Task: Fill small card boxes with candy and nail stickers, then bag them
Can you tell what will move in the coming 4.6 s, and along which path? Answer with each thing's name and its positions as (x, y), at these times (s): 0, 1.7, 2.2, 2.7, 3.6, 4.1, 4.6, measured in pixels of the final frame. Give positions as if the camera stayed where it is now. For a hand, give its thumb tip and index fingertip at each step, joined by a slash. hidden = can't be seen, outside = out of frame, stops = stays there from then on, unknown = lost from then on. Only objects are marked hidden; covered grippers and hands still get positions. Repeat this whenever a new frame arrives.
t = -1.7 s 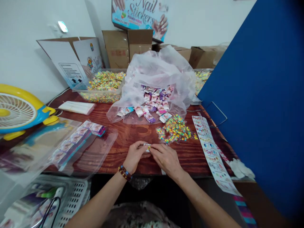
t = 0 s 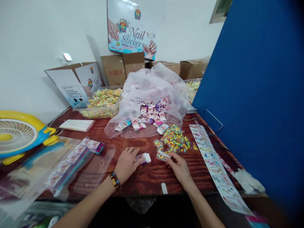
candy packet with nail sticker: (163, 156) hidden hidden (161, 156) (140, 161) hidden hidden
small blue card box: (162, 129) (147, 138) (133, 151) (131, 147) (137, 162) (135, 164) (138, 165)
small clear candy packet: (158, 144) (152, 135) (137, 141) stops
left hand: (143, 157)/(141, 148) (151, 131)/(149, 127) (125, 152)/(136, 142) (125, 153)/(128, 146) (132, 170)/(133, 161) (131, 172)/(133, 163) (134, 175)/(137, 165)

